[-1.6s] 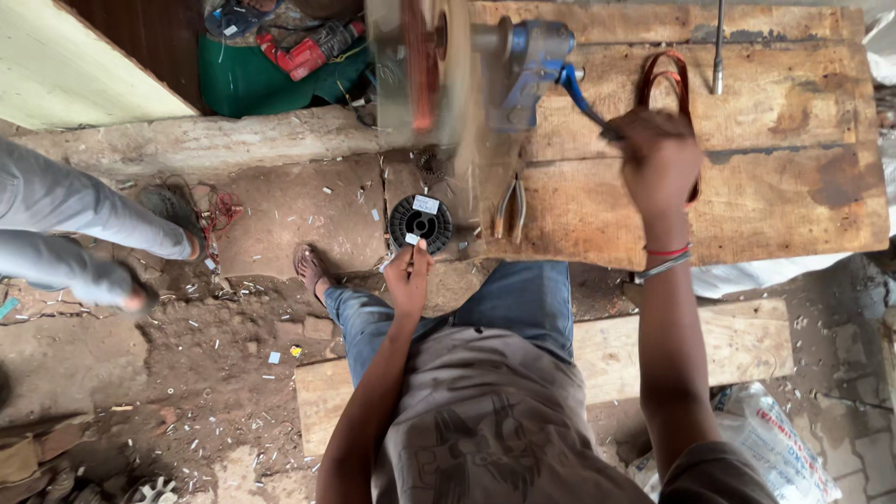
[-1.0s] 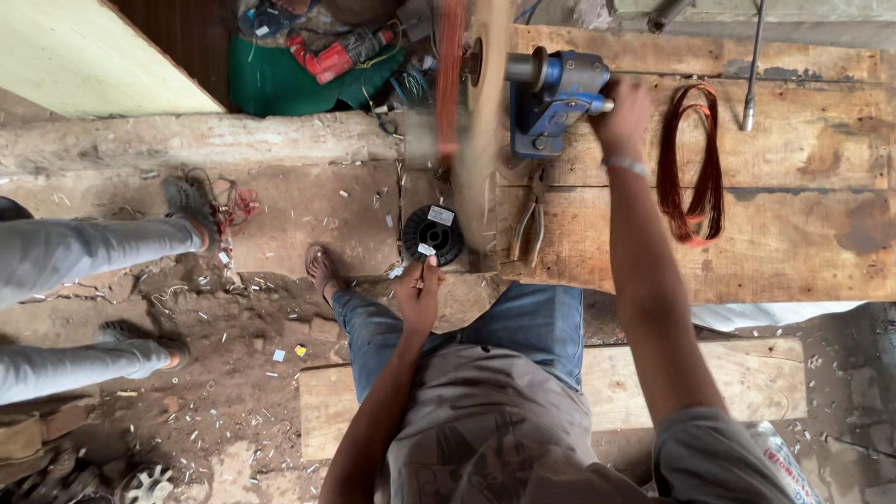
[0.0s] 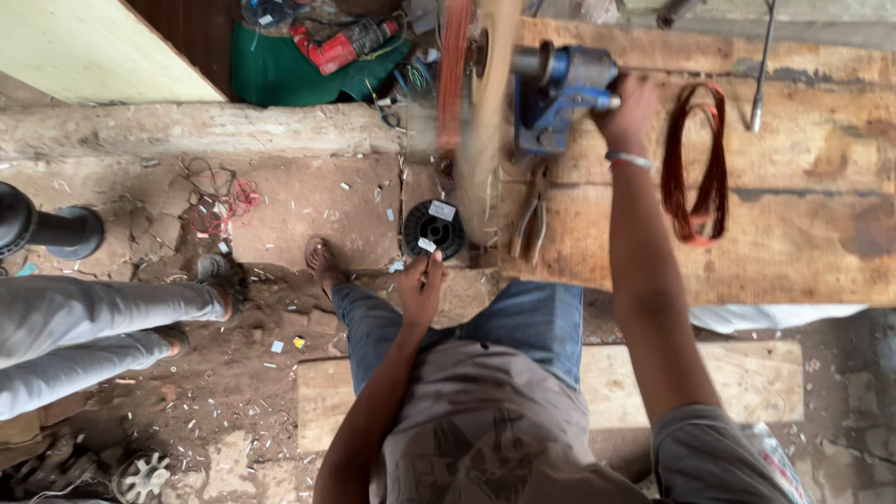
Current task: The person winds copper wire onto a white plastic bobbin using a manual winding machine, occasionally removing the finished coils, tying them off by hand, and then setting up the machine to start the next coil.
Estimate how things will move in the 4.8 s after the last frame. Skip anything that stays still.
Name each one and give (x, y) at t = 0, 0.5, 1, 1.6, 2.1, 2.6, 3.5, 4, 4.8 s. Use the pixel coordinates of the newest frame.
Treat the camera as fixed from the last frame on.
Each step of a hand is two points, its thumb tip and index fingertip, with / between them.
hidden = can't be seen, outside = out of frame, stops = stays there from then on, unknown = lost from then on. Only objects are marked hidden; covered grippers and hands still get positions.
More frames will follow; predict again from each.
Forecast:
blue winding machine crank with black handle: (610, 98) (676, 127) (612, 98) (690, 64) (598, 132) (692, 57) (686, 108) (611, 98) (639, 28)
copper wire coil: (452, 70) (461, 76) (457, 70) (456, 73) (460, 73) (461, 71) (473, 61) (455, 77) (455, 76)
right hand: (600, 92)/(604, 73) (692, 124)/(676, 123) (599, 97)/(611, 73) (709, 62)/(692, 57) (594, 131)/(600, 136) (698, 54)/(691, 41) (697, 107)/(686, 97) (601, 96)/(610, 86) (644, 38)/(643, 18)

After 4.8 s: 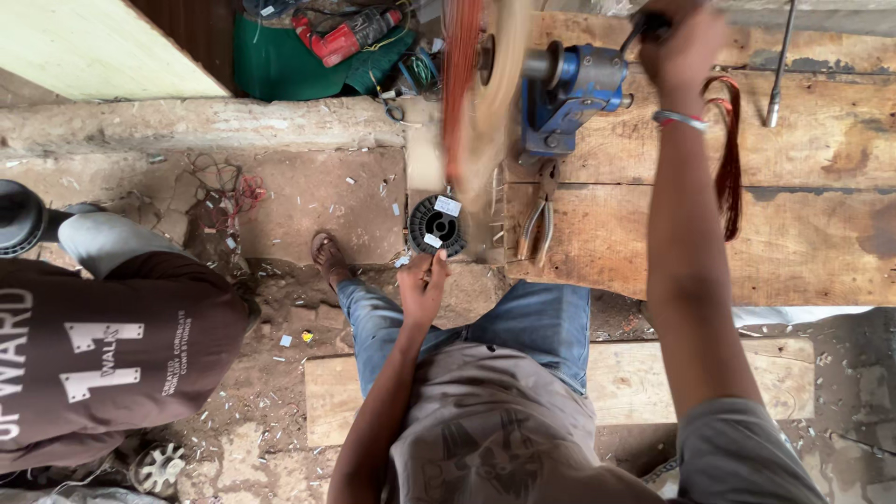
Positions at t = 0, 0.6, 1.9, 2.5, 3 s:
blue winding machine crank with black handle: (650, 25) (674, 157) (674, 14) (605, 147) (620, 189)
wooden winding arm with white plastic bobbins: (496, 63) (495, 77) (495, 69) (493, 78) (498, 122)
copper wire coil: (459, 77) (462, 94) (471, 94) (463, 85) (466, 116)
thin copper feed wire: (441, 249) (449, 253) (447, 239) (452, 201) (450, 231)
left hand: (444, 254)/(441, 271) (452, 259)/(449, 274) (444, 247)/(451, 285) (454, 202)/(448, 235) (449, 237)/(469, 253)
right hand: (655, 34)/(654, 14) (686, 159)/(673, 150) (680, 16)/outside (604, 149)/(601, 141) (523, 218)/(535, 171)

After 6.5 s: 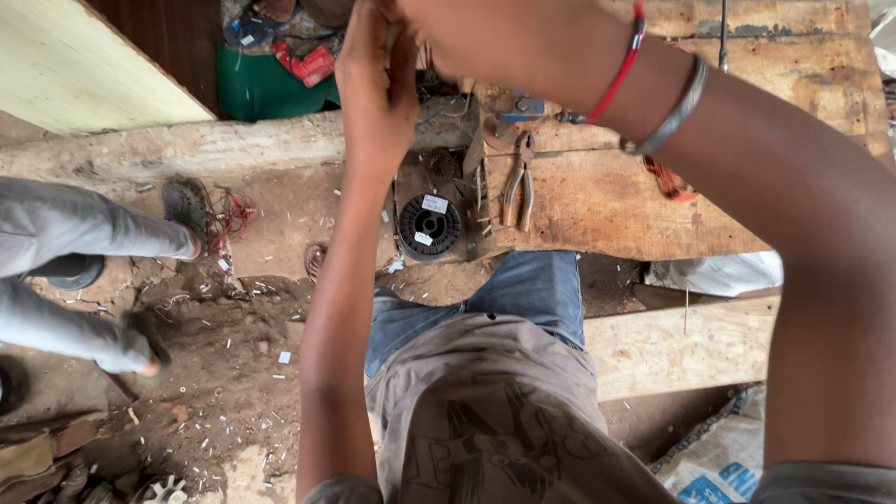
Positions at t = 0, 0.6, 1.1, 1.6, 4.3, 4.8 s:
copper wire coil: (446, 26) (446, 26) (446, 26) (452, 17) outside outside
thin copper feed wire: hidden hidden (487, 199) (436, 89) hidden hidden
left hand: (404, 34)/(402, 17) (488, 90)/(487, 90) (517, 234)/(495, 202) (435, 89)/(438, 109) outside outside
right hand: (441, 29)/(449, 24) (709, 170)/(689, 185) (551, 136)/(558, 133) (531, 49)/(524, 53) (430, 100)/(415, 104) (430, 97)/(414, 102)

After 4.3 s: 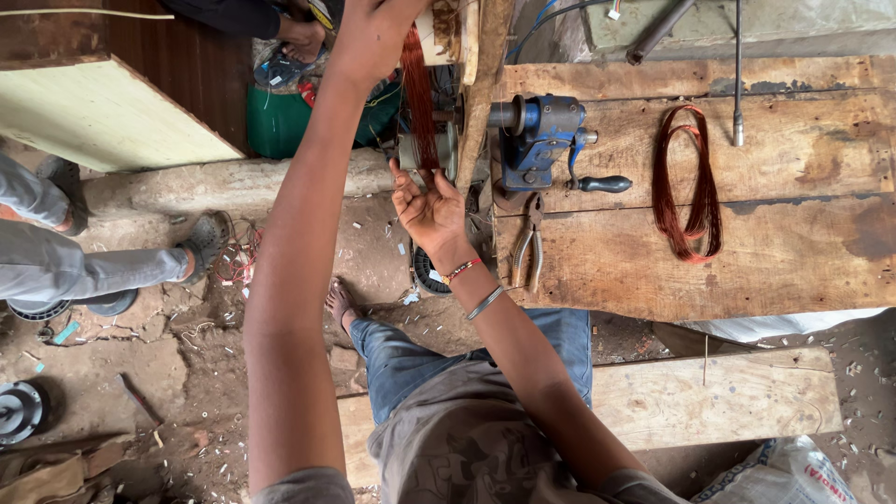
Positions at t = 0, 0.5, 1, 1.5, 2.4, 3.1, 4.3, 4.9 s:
copper wire coil: (417, 98) (419, 97) (418, 98) (419, 247) (457, 281) (468, 289) (471, 312) (759, 209)
left hand: (418, 2)/(429, 1) outside outside/(399, 3) (349, 187)/(371, 222) (449, 277)/(451, 271) (450, 264)/(462, 257) (450, 285)/(460, 289) (442, 242)/(433, 202)
right hand: (439, 168)/(424, 173) (439, 166)/(424, 172) (424, 171)/(404, 167) (453, 259)/(450, 244) (496, 265)/(470, 255) (488, 240)/(490, 250) (489, 278)/(491, 307) (732, 280)/(728, 272)

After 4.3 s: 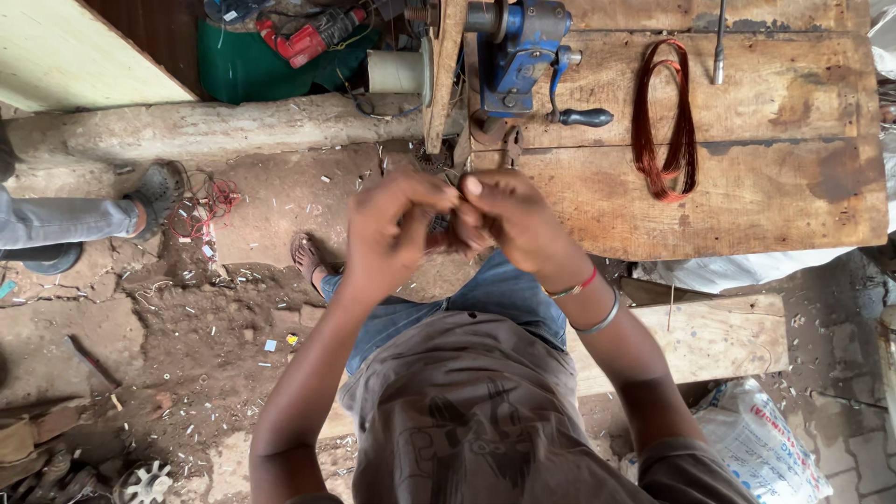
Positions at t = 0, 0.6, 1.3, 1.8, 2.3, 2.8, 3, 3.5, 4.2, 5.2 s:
blue winding machine crank with black handle: (581, 118) (581, 118) (583, 123) (594, 136) (629, 72) outside (588, 18) (589, 138) outside outside
wooden winding arm with white plastic bobbins: (442, 56) (442, 56) (450, 38) (447, 60) (443, 21) (444, 39) (449, 45) (443, 35) (446, 24) outside
copper wire coil: (448, 221) (745, 113) (663, 92) stops
copper wire coil: hidden hidden hidden hidden hidden (427, 75) (420, 62) (431, 45) (426, 50) (435, 32)
thin copper feed wire: hidden hidden (398, 84) (417, 217) (422, 223) (423, 221) (419, 220) (422, 218) (422, 220) (415, 219)
left hand: (425, 194)/(437, 194) (418, 142)/(407, 97) (397, 94)/(418, 94) (416, 219)/(431, 234) (421, 227)/(434, 243) (422, 223)/(433, 241) (419, 223)/(429, 239) (423, 221)/(433, 237) (419, 221)/(430, 241) (415, 221)/(426, 240)
right hand: (469, 183)/(470, 218) (711, 200)/(708, 192) (548, 96)/(554, 110) (557, 109)/(565, 127) (624, 32)/(620, 51) outside (587, 13)/outside (575, 138)/(586, 135) outside outside

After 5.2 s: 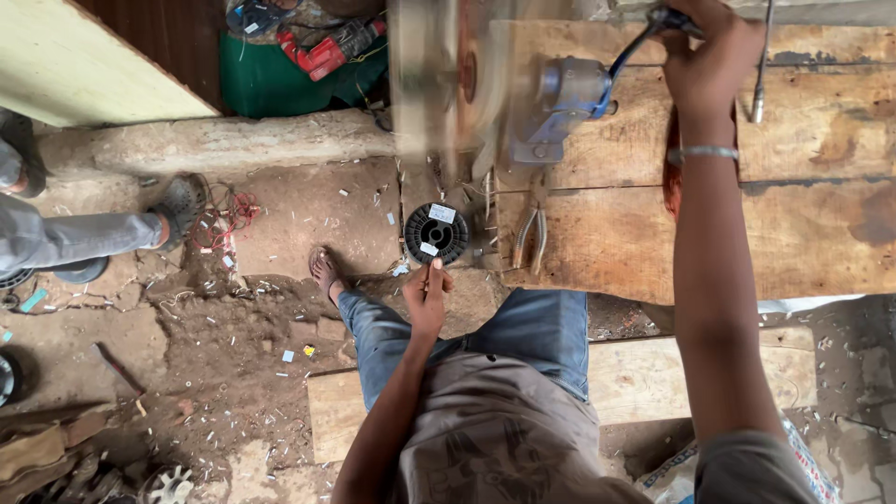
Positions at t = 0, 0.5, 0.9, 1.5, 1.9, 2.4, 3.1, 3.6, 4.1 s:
blue winding machine crank with black handle: (672, 20) (606, 164) (700, 87) (604, 154) (691, 109) (609, 95) (684, 17) (610, 169) (675, 10)
copper wire coil: (462, 77) (444, 92) (466, 72) (461, 70) (455, 74) (458, 86) (441, 85) (452, 93) (444, 80)
right hand: (670, 24)/(667, 5) (604, 169)/(597, 168) (708, 82)/(694, 70) (606, 167)/(593, 160) (707, 93)/(684, 90) (603, 98)/(605, 85) (683, 24)/(681, 6) (611, 162)/(605, 164) (688, 21)/(675, 4)

